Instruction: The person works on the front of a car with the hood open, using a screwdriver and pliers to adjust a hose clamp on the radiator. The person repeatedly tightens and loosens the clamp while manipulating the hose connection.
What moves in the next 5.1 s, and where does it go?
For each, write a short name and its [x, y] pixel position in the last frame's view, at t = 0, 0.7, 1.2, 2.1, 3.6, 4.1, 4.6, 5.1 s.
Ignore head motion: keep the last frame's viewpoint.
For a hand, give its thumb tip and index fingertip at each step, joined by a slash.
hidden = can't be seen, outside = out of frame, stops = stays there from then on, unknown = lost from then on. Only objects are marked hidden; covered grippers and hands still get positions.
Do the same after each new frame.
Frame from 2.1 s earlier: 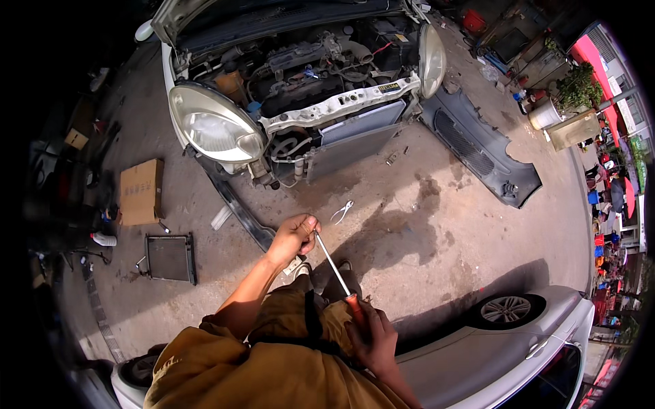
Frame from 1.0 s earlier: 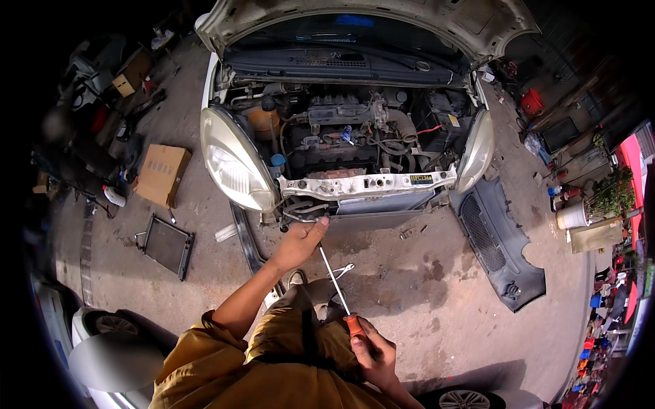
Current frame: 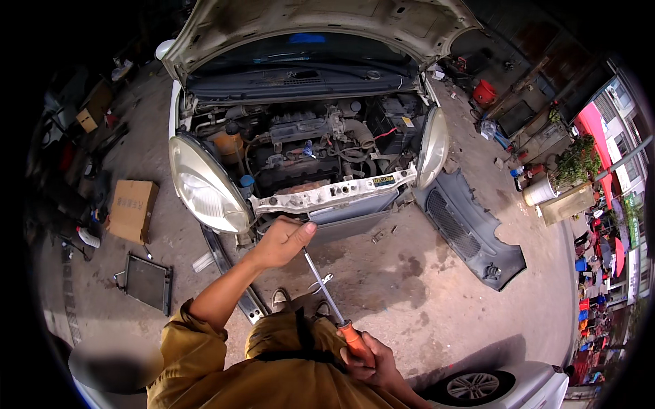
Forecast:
orange-handled screwdriver: [335, 309] [315, 303] [306, 307] [296, 308] [301, 293] [309, 295] [302, 293] [305, 299]
left hand: [311, 222]/[296, 247] [297, 221]/[281, 249] [291, 224]/[275, 248] [289, 223]/[273, 246] [283, 218]/[271, 240] [284, 226]/[272, 243] [280, 230]/[268, 246] [285, 232]/[273, 249]
right hand: [370, 331]/[338, 335] [346, 325]/[331, 319] [340, 323]/[326, 343] [325, 334]/[308, 332] [340, 330]/[337, 317] [329, 336]/[335, 312] [331, 326]/[335, 316] [335, 331]/[337, 322]

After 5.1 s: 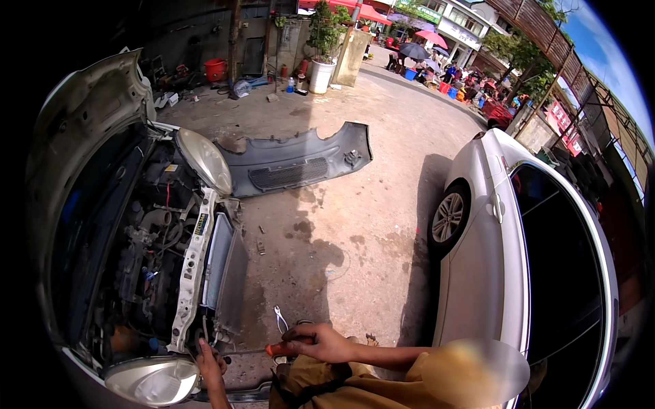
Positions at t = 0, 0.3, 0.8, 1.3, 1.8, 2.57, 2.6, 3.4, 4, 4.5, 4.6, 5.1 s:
orange-handled screwdriver: [264, 351] [259, 345] [265, 280] [280, 278] [283, 284] hidden hidden [267, 312] stops
silver slip-joint pliers: [279, 319] [279, 319] [279, 319] [279, 319] [279, 319] [279, 319] [279, 319] [279, 319] [261, 308] [236, 325] [231, 325] [221, 320]
left hand: [198, 339]/[212, 355] [205, 338]/[220, 354] [221, 347]/[232, 356] [258, 344]/[264, 348] [251, 326]/[251, 328] [222, 331]/[221, 330] [220, 331]/[219, 330] [211, 335]/[207, 335] [216, 332]/[214, 328] [234, 323]/[236, 322] [226, 322]/[232, 321] [216, 315]/[226, 312]
right hand: [290, 346]/[285, 340] [293, 345]/[290, 338] [291, 312]/[290, 310] [285, 302]/[289, 302] [294, 293]/[299, 294] [288, 311]/[288, 308] [287, 310]/[288, 307] [285, 315]/[289, 315] [266, 310]/[266, 309] [247, 325]/[245, 328] [241, 323]/[239, 327] [232, 316]/[231, 318]

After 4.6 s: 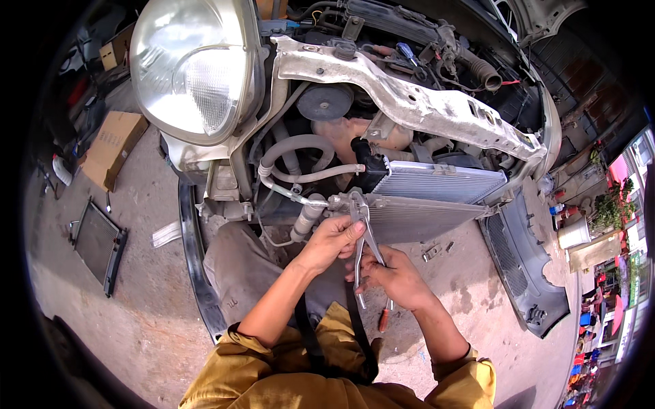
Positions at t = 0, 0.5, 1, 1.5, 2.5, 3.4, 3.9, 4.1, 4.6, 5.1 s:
silver slip-joint pliers: [364, 237] [371, 206] [366, 203] [362, 198] [376, 188] [371, 199] [367, 292] [369, 300] [362, 306] [362, 306]
thin grey rubber hose: [322, 174] [322, 174] [322, 174] [322, 174] [344, 171] [346, 171] [343, 171] [336, 171] [339, 174] [320, 178]
left hand: [361, 223]/[361, 236] [370, 196]/[379, 220] [370, 200]/[382, 222] [367, 196]/[380, 218] [334, 178]/[334, 170] [330, 179]/[340, 163] [330, 179]/[334, 166] [325, 180]/[328, 166] [326, 184]/[329, 167] [343, 237]/[350, 194]
right hand: [366, 259]/[353, 257] [386, 236]/[376, 236] [386, 242]/[374, 237] [381, 235]/[374, 232] [369, 239]/[359, 228] [356, 253]/[351, 242] [357, 302]/[352, 301] [358, 315]/[360, 312] [346, 318]/[350, 319] [348, 236]/[347, 220]

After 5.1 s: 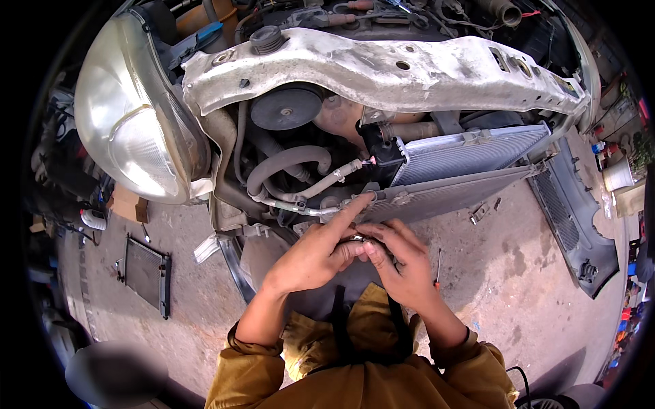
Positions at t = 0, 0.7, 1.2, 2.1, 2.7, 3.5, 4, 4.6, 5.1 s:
metal screw hose clamp: [358, 238] [383, 182] [374, 175] [343, 188] [351, 190] [354, 185] [355, 187] [358, 184] [349, 168]
thin grey rubber hose: [324, 184] [356, 165] [347, 178] [329, 192] [340, 193] [344, 189] [344, 189] [345, 191] [340, 172]
left hand: [363, 248]/[365, 195] [338, 189]/[349, 155] [336, 192]/[339, 169] [334, 200]/[329, 181] [339, 202]/[336, 182] [341, 198]/[343, 175] [340, 199]/[343, 176] [342, 200]/[347, 176] [335, 186]/[342, 160]
right hand: [368, 247]/[365, 227] [383, 192]/[389, 180] [374, 186]/[384, 178] [348, 200]/[357, 189] [354, 203]/[364, 192] [355, 201]/[363, 189] [350, 200]/[362, 177] [351, 190]/[362, 185] [367, 193]/[377, 178]

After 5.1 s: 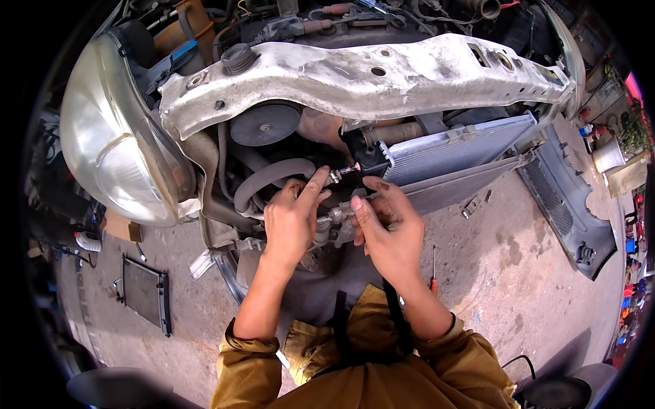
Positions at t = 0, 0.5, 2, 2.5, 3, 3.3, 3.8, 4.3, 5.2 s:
orange-handled screwdriver: [434, 276] [434, 276] [434, 276] [434, 276] [434, 276] [434, 276] [434, 276] [434, 276] [475, 239]
metal screw hose clamp: [335, 176] [335, 173] [348, 171] [356, 168] [347, 163] [340, 169] [346, 168] [351, 165] [357, 162]
thin grey rubber hose: [326, 180] [327, 177] [334, 177] [345, 172] hidden hidden hidden hidden hidden
left hand: [322, 194]/[327, 168] [321, 190]/[326, 165] [326, 187]/[321, 170] [337, 204]/[338, 174] [341, 172]/[341, 155] [340, 176]/[337, 155] [348, 174]/[344, 159] [345, 169]/[341, 153] [347, 173]/[344, 160]
right hand: [354, 200]/[363, 184] [407, 157]/[414, 145] [421, 155]/[422, 147] [408, 314]/[413, 314] [407, 307]/[416, 310] [424, 298]/[433, 300] [418, 301]/[434, 299] [411, 301]/[420, 302] [425, 281]/[428, 287]

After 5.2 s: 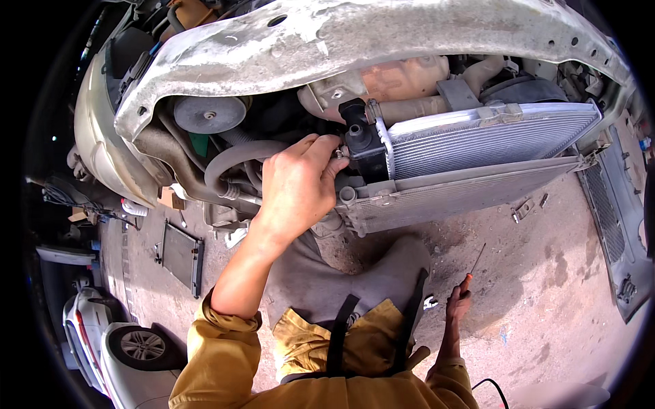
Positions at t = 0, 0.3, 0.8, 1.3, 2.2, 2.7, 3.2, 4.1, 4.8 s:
orange-handled screwdriver: [470, 273] [401, 296] [200, 363] [187, 375] outside outside [394, 396] [389, 361] [390, 376]
metal screw hose clamp: [343, 151] [338, 156] [339, 156] [337, 156] [338, 154] [337, 154] [332, 152] [319, 146] [312, 149]
left hand: [331, 165]/[326, 150] [333, 163]/[328, 151] [329, 165]/[330, 147] [328, 164]/[328, 148] [330, 163]/[329, 146] [330, 161]/[329, 146] [323, 155]/[326, 136] [312, 147]/[313, 126] [308, 148]/[310, 128]
right hand: [455, 286]/[457, 293] [414, 319]/[445, 299] [384, 331]/[396, 307] [389, 332]/[389, 305] [371, 340]/[402, 316] [359, 338]/[386, 313] [360, 342]/[379, 305] [348, 325]/[362, 292] [355, 329]/[374, 287]

